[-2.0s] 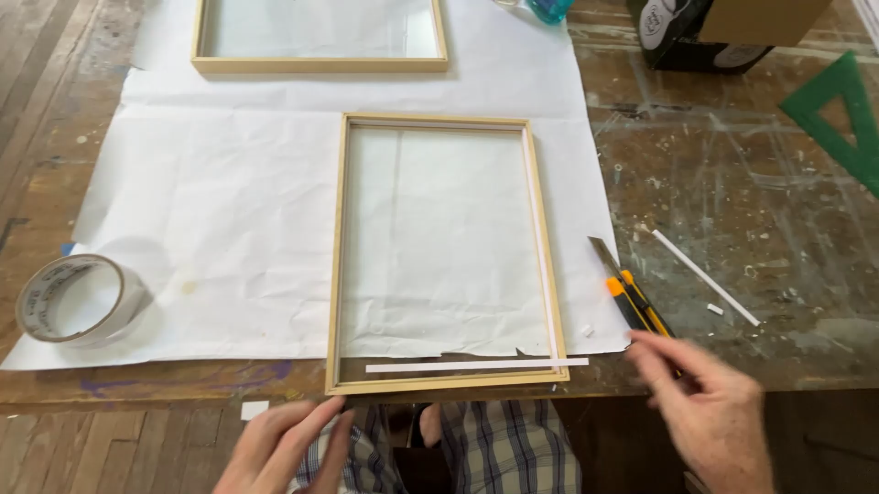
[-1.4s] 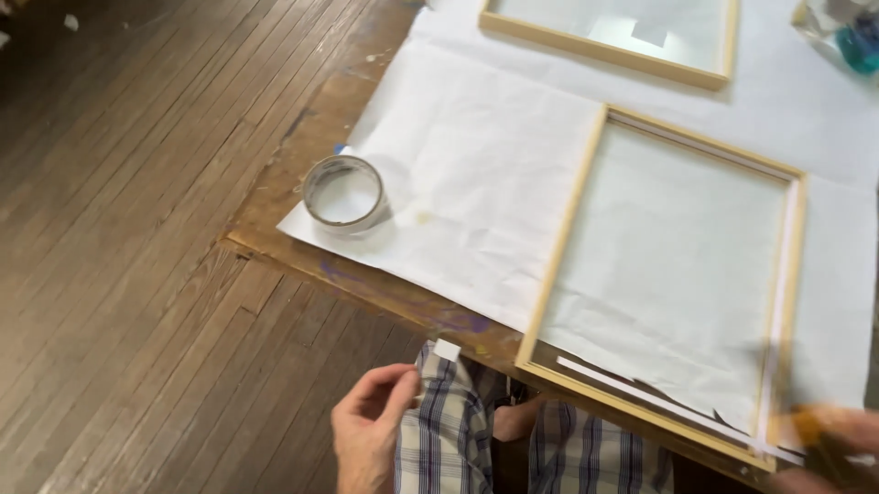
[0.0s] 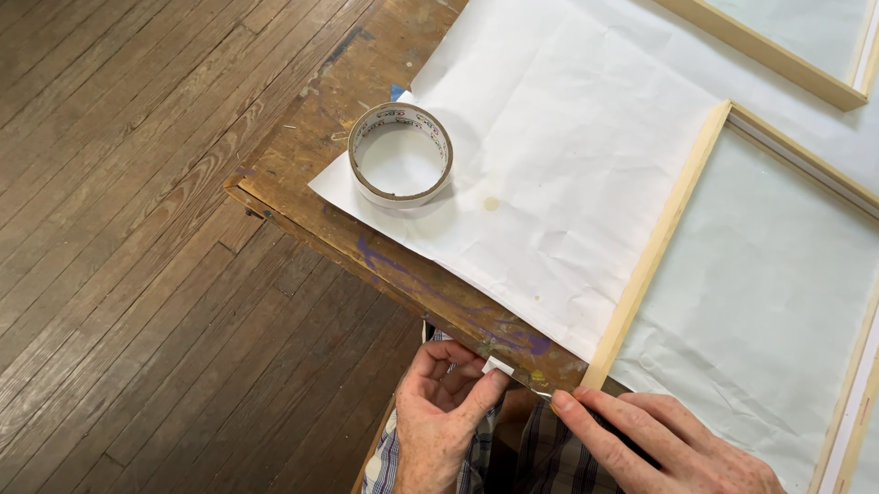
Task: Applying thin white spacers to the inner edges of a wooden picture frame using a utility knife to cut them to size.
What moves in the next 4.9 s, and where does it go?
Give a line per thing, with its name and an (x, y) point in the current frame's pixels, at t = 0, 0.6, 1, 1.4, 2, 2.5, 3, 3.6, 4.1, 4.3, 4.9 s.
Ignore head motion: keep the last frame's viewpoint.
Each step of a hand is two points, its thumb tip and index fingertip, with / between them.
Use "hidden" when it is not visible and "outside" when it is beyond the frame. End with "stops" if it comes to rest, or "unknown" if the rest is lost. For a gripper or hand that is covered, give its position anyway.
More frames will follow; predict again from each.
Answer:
yellow and black utility knife: (604, 425) (603, 426) (605, 427) (606, 427) (617, 435) (626, 442) (595, 455) (588, 449) (588, 448) (592, 447) (626, 459)
left hand: (501, 374)/(473, 362) (501, 370)/(475, 363) (504, 372)/(480, 366) (506, 376)/(478, 366) (497, 380)/(477, 364) (499, 381)/(477, 364) (515, 400)/(493, 381) (532, 396)/(523, 375) (536, 400)/(528, 377) (533, 406)/(524, 373) (538, 394)/(522, 356)
right hand: (599, 466)/(561, 395) (591, 477)/(554, 394) (582, 476)/(556, 391) (588, 474)/(560, 393) (611, 478)/(567, 401) (626, 481)/(579, 406) (602, 493)/(592, 420) (593, 492)/(588, 415) (595, 488)/(592, 407) (592, 488)/(588, 409) outside/(608, 416)

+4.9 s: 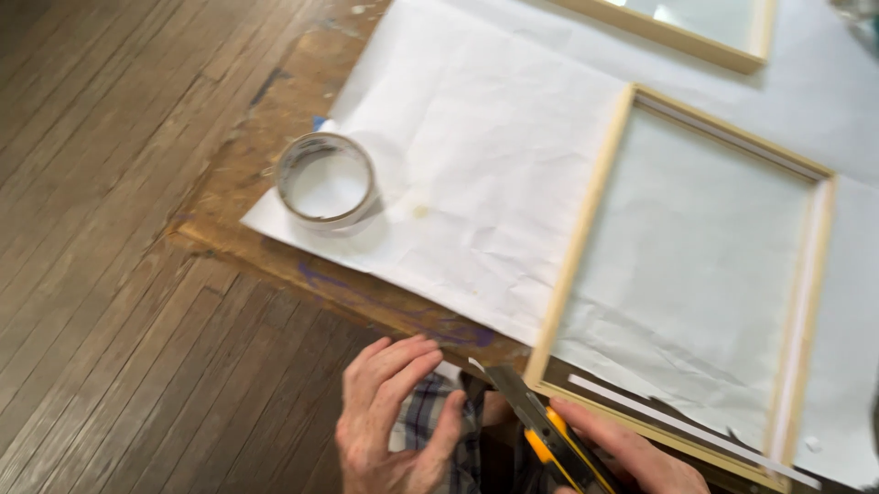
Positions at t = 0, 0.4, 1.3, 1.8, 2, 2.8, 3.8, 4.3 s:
yellow and black utility knife: (552, 439) outside outside outside outside outside stops
long thin white spacer strip: (691, 431) (691, 431) (691, 431) (691, 431) (691, 431) (691, 431) (678, 463) (636, 441)
small sliver of white tape: (477, 364) (719, 436) (738, 441) (713, 465) (749, 466) outside outside (702, 483)
left hand: (457, 390)/(437, 357) (603, 387)/(601, 397) (767, 475)/(788, 433) (773, 488)/(766, 491) (747, 476)/(742, 478) outside (687, 491)/(698, 463) (626, 490)/(656, 447)
right hand: (556, 490)/(553, 402) outside/(771, 493) outside outside outside outside (854, 475)/outside (725, 482)/(716, 488)

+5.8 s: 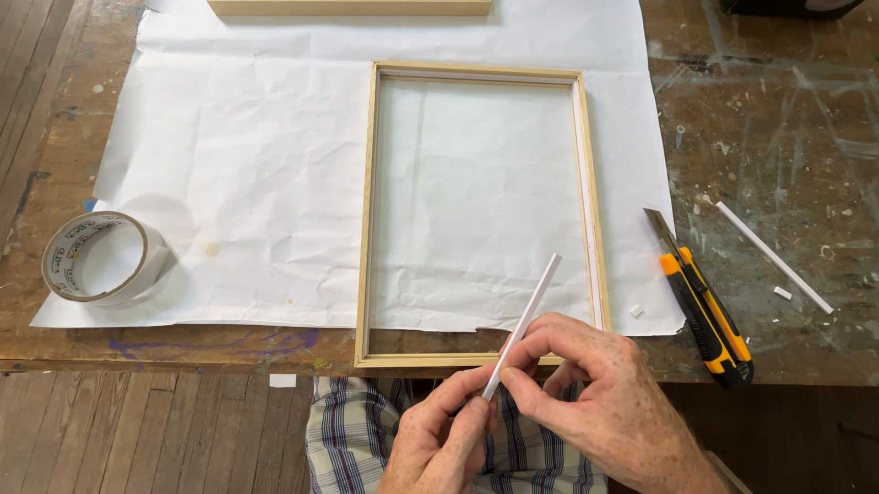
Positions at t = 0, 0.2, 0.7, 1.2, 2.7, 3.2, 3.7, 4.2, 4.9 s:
left hand: (483, 399)/(510, 367) (490, 398)/(512, 370) (487, 390)/(509, 371) (488, 390)/(513, 369) (481, 412)/(496, 358) stops
right hand: (506, 376)/(507, 383) (505, 376)/(507, 383) (502, 381)/(500, 379) (502, 384)/(499, 378) (497, 394)/(497, 411) (500, 393)/(499, 398) (504, 379)/(498, 387) (500, 383)/(498, 387) (503, 390)/(496, 398)

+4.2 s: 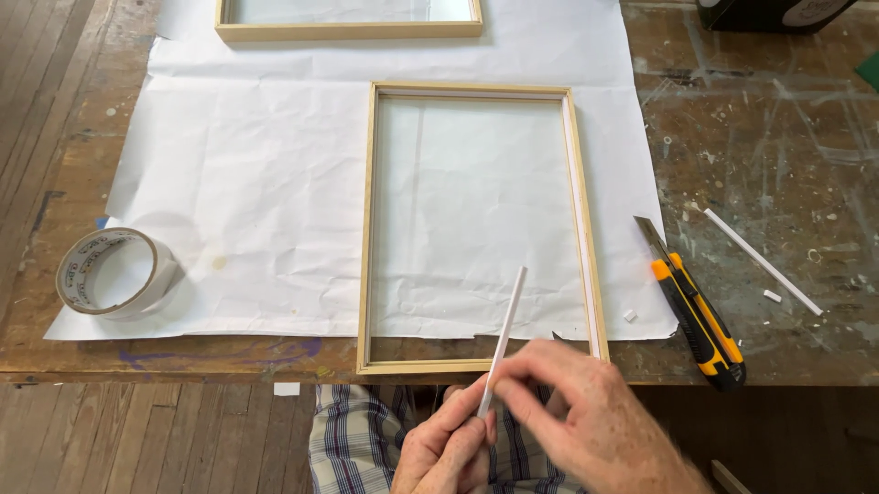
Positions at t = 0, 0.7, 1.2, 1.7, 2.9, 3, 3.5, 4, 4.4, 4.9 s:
long thin white spacer strip: (492, 377) (496, 376) (492, 375) (496, 378) (509, 373) (509, 373) (514, 376) (515, 376) (521, 379) (506, 396)
left hand: (485, 422)/(498, 371) (484, 424)/(497, 374) (483, 417)/(496, 364) (486, 423)/(504, 369) (497, 433)/(506, 380) (495, 435)/(506, 382) (496, 438)/(513, 382) (502, 438)/(515, 384) (505, 441)/(514, 383) (467, 432)/(484, 406)
right hand: (497, 386)/(495, 391) (500, 394)/(494, 402) (499, 401)/(493, 410) (499, 389)/(499, 394) (508, 402)/(507, 381) (509, 403)/(507, 384) (515, 406)/(512, 397) (515, 405)/(520, 404) (526, 404)/(526, 397) (591, 480)/(568, 479)

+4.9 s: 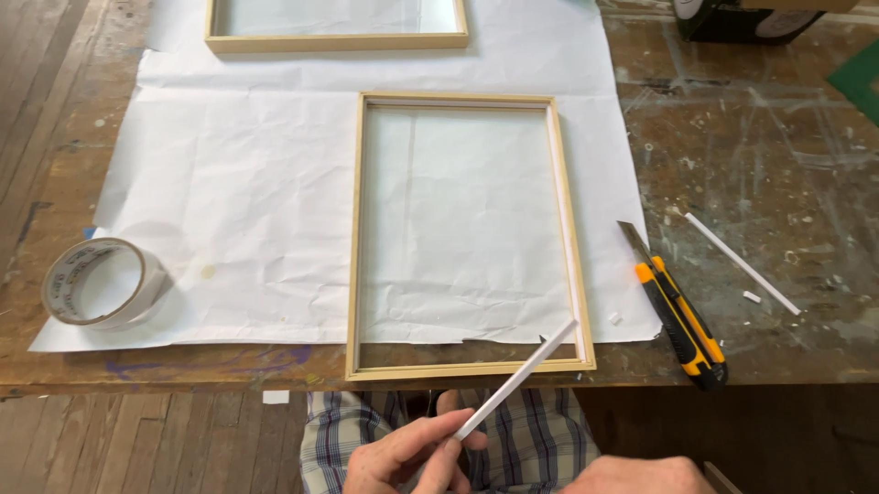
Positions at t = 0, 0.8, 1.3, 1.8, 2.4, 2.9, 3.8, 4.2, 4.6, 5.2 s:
long thin white spacer strip: (494, 401) (477, 384) (478, 368) (484, 374) (461, 371) (473, 369) (472, 371) (462, 376) (487, 371) (477, 377)
left hand: (456, 437)/(473, 411) (376, 414)/(371, 363) (349, 363)/(377, 334) (357, 363)/(376, 357) (526, 368)/(532, 365) (528, 353)/(533, 367) (523, 371)/(531, 372) (517, 365)/(523, 377) (468, 355)/(484, 358) (443, 370)/(457, 381)
right hand: (578, 484)/(555, 483) (622, 373)/(608, 356) (608, 363)/(593, 343) (612, 376)/(612, 374) (580, 369)/(573, 350) (591, 364)/(598, 351) (591, 362)/(596, 355) (590, 370)/(597, 372) (585, 373)/(591, 369) (586, 368)/(588, 365)

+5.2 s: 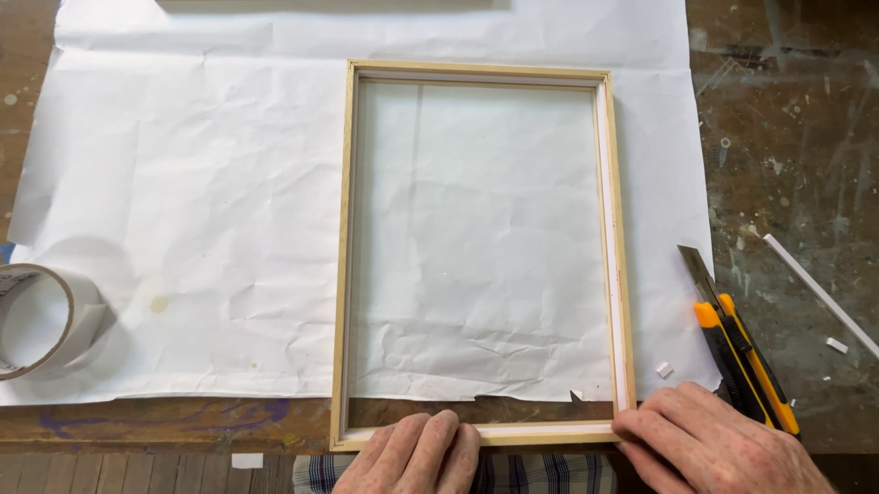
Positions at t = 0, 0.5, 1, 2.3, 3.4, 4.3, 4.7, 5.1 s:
wooden picture frame with glass: (327, 3) (327, 3) (327, 3) (327, 3) (327, 3) outside outside (147, 4)
left hand: (442, 423)/(459, 438) (456, 425)/(464, 434) (441, 417)/(455, 432) (398, 426)/(388, 441) (342, 243)/(339, 213) outside (169, 4)/outside (219, 201)/(166, 184)
right hand: (620, 426)/(623, 423) (513, 419)/(517, 434) (498, 426)/(503, 425) (571, 431)/(571, 417) (613, 254)/(635, 218) outside outside outside

